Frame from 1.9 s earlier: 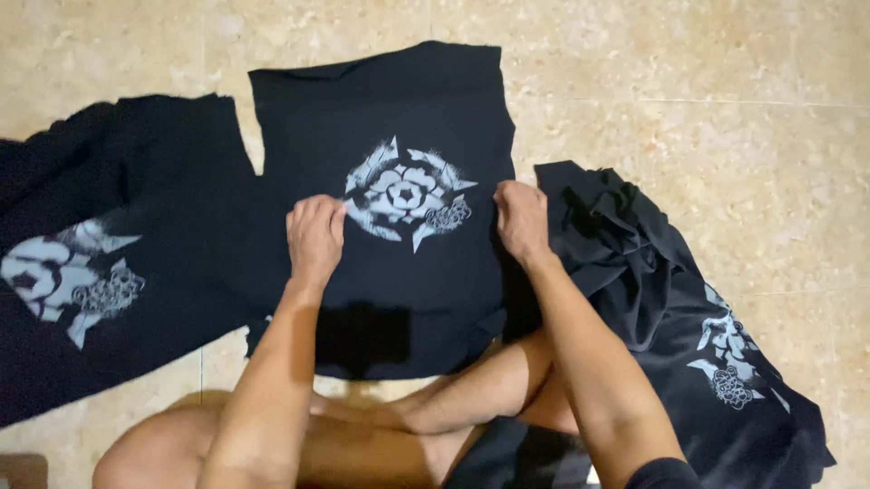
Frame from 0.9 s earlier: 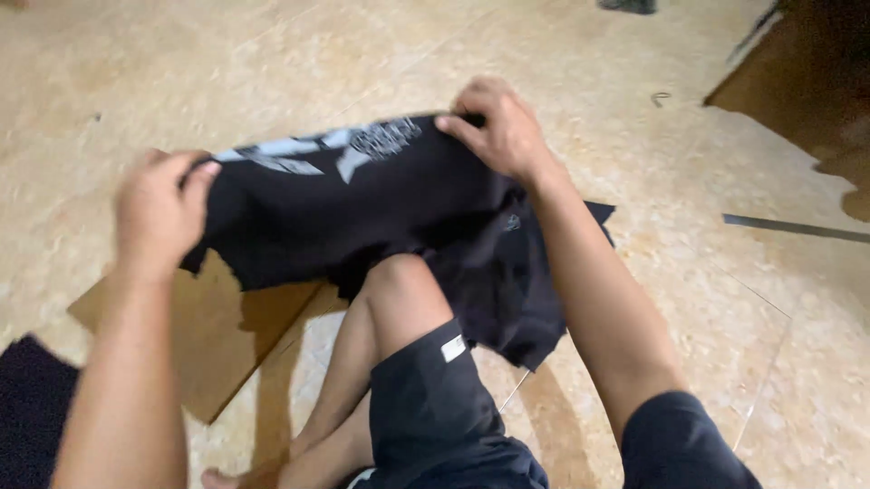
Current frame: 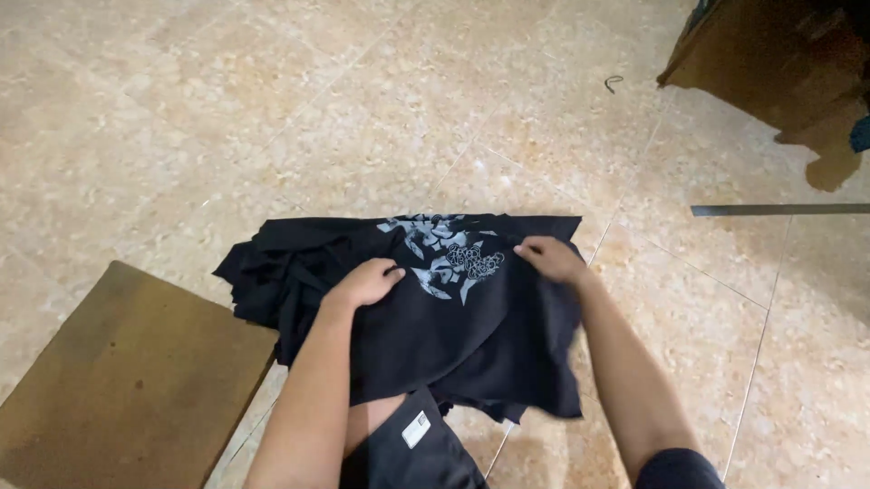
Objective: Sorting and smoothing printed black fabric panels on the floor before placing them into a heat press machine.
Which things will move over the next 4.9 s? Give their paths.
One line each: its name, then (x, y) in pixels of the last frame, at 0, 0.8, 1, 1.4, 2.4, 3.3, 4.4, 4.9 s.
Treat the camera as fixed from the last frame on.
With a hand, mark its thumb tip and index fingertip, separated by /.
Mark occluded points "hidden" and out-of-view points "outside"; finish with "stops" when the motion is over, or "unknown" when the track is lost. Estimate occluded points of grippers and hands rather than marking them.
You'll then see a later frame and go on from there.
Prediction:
black fabric panel with white flower print: (455, 278) (309, 193) (294, 383) stops
square brown board: (129, 387) (129, 387) (129, 387) (129, 387) (222, 333) outside outside outside
crumpled black cloth: hidden hidden hidden (217, 345) outside stops
left hand: (400, 267)/(396, 279) (308, 221)/(313, 205) (271, 241)/(264, 221) (206, 382)/(208, 366) (96, 447)/(73, 467) outside unknown
right hand: (513, 247)/(514, 255) (335, 215)/(345, 197) (341, 258)/(355, 231) (239, 305)/(248, 289) (211, 343)/(233, 346) outside/(2, 392) outside outside

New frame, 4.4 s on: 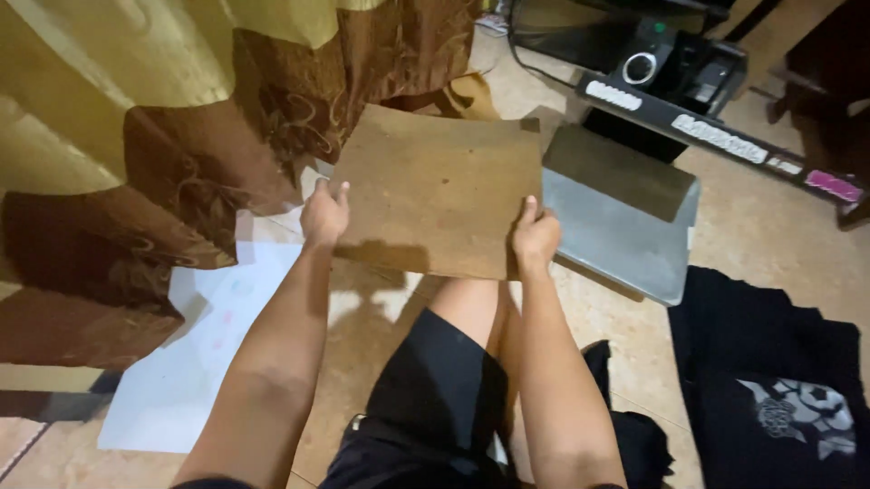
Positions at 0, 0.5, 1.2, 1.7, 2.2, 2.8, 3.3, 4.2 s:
square brown board: (435, 194) (442, 190) (412, 208) stops
black fabric panel with white flower print: (782, 401) (782, 401) (782, 401) (782, 401) (782, 401) (782, 401) outside (808, 283)
stack of black fabric panels: (775, 380) (775, 380) (775, 380) (775, 380) (775, 380) (775, 380) (836, 393) (769, 282)
left hand: (344, 183)/(330, 187) (354, 184)/(341, 189) (713, 361)/(722, 356) outside outside outside (727, 469)/(754, 459) (690, 338)/(711, 313)
right hand: (532, 197)/(533, 217) (531, 198)/(531, 215) (747, 375)/(759, 369) outside outside outside outside (754, 326)/(770, 325)

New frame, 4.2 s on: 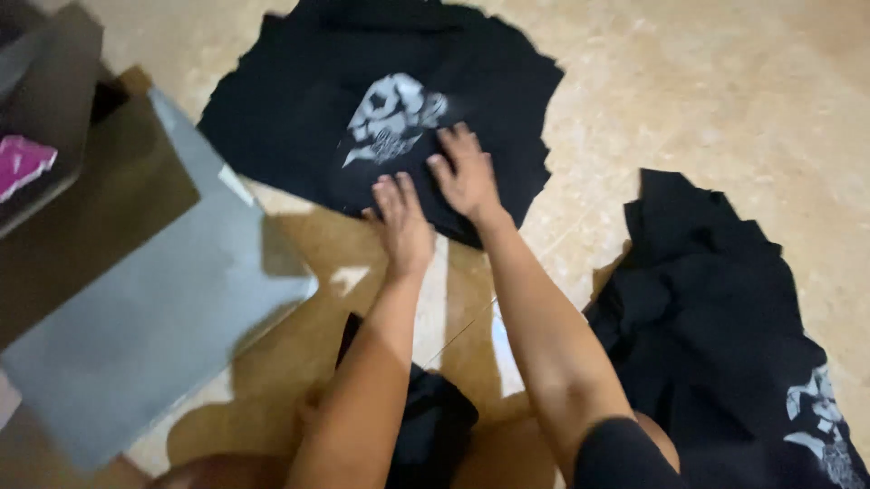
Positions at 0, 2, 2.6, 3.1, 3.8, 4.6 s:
crumpled black cloth: (421, 414) outside (642, 439) hidden hidden hidden
black fabric panel with white flower print: (391, 122) outside outside outside outside outside
stack of black fabric panels: (387, 109) (412, 111) stops
left hand: (416, 225)/(399, 184) (318, 352)/(341, 310) (387, 427)/(374, 377) (316, 465)/(245, 417) (401, 420)/(415, 399) outside
right hand: (432, 164)/(440, 137) outside (492, 445)/(510, 409) (633, 373)/(621, 352) (628, 263)/(624, 243) outside

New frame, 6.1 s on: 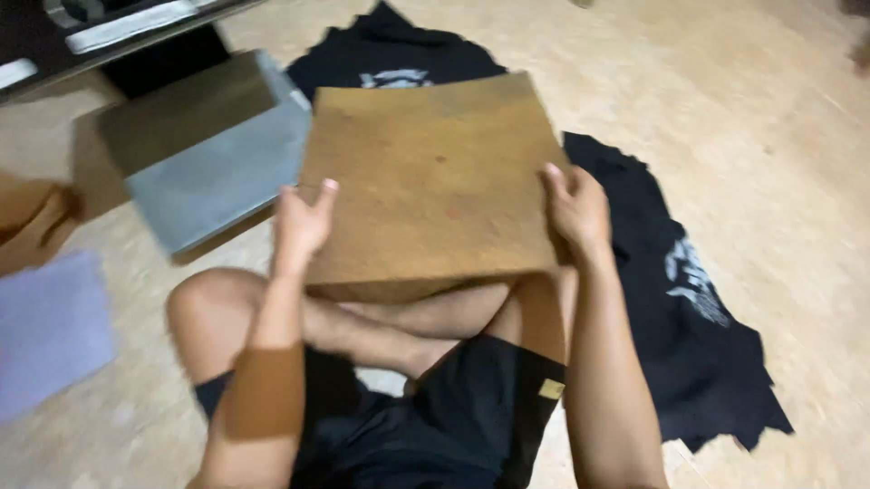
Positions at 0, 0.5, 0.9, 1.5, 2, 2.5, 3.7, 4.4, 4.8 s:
square brown board: (432, 183) (520, 228) (524, 210) (524, 210) (524, 210) (524, 210) (524, 210) (524, 210) hidden
black fabric panel with white flower print: (413, 203) (413, 203) (401, 161) (500, 11) outside (527, 28) outside (536, 175) (531, 196)
left hand: (333, 182)/(297, 194) (415, 221)/(416, 230) (414, 198)/(409, 204) outside (470, 43)/(460, 32) outside outside (407, 243)/(407, 233) (407, 290)/(383, 285)
right hand: (549, 170)/(552, 184) (614, 261)/(627, 274) (498, 235)/(518, 223) (454, 72)/(464, 47) outside outside/(713, 6) outside (653, 309)/(637, 287) (601, 341)/(604, 350)

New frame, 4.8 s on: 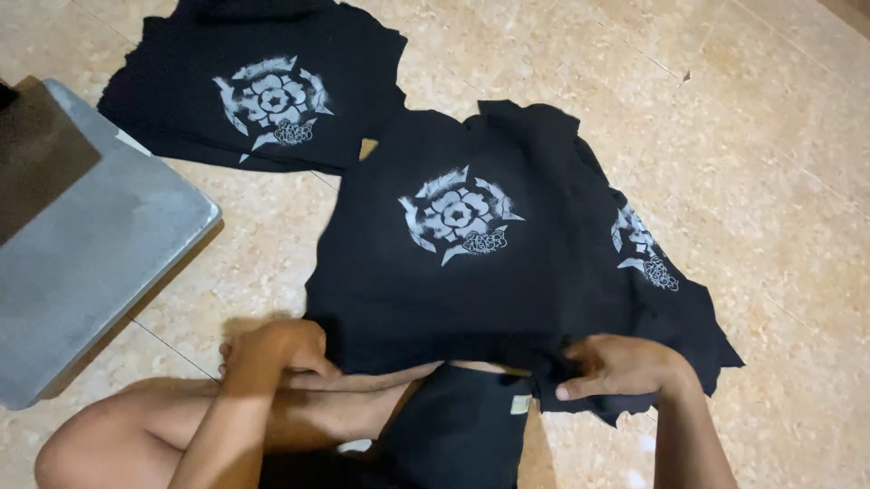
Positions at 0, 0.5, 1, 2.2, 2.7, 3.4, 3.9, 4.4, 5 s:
square brown board: hidden hidden hidden (388, 142) (395, 173) (395, 173) hidden hidden hidden
black fabric panel with white flower print: (455, 221) (454, 220) (454, 220) (396, 122) (403, 170) (404, 174) (408, 188) (397, 184) (396, 174)
left hand: (338, 374)/(311, 366) (456, 248)/(450, 228) (407, 250)/(382, 236) (268, 167)/(264, 181) (344, 248)/(315, 226) (324, 126)/(315, 119) (305, 106)/(300, 108) (283, 98)/(264, 82) (367, 287)/(363, 269)
right hand: (564, 377)/(568, 376) (465, 233)/(473, 211) (509, 250)/(541, 234) (488, 151)/(503, 142) (440, 220)/(445, 192) (418, 146)/(424, 119) (476, 103)/(480, 104) (459, 100)/(472, 80) (420, 217)/(423, 209)

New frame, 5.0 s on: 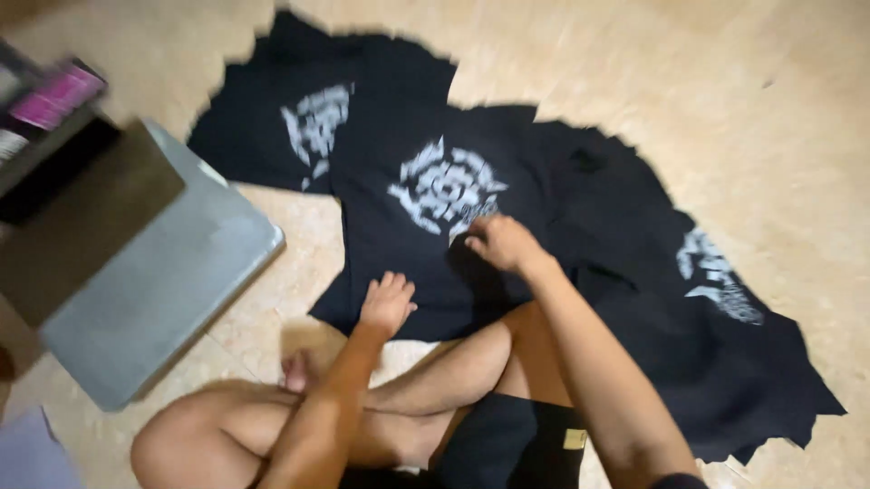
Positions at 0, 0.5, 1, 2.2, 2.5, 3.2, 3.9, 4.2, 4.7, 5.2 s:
black fabric panel with white flower print: (443, 193) (443, 193) (440, 207) (437, 213) (437, 213) (437, 213) (441, 214) (439, 216) (449, 187) (461, 202)
left hand: (414, 310)/(411, 291) (401, 329)/(400, 325) (363, 258)/(347, 264) (440, 274)/(430, 240) (456, 316)/(455, 302) (430, 317)/(423, 316) (361, 168)/(338, 167) (348, 163)/(339, 176) (333, 109)/(338, 124) (362, 123)/(355, 123)
right hand: (467, 242)/(469, 234) (504, 249)/(508, 243) (522, 226)/(536, 228) (476, 262)/(476, 242) (468, 307)/(467, 274) (459, 310)/(464, 307) (531, 175)/(538, 181) (521, 143)/(530, 157) (581, 95)/(564, 101) (581, 88)/(584, 91)

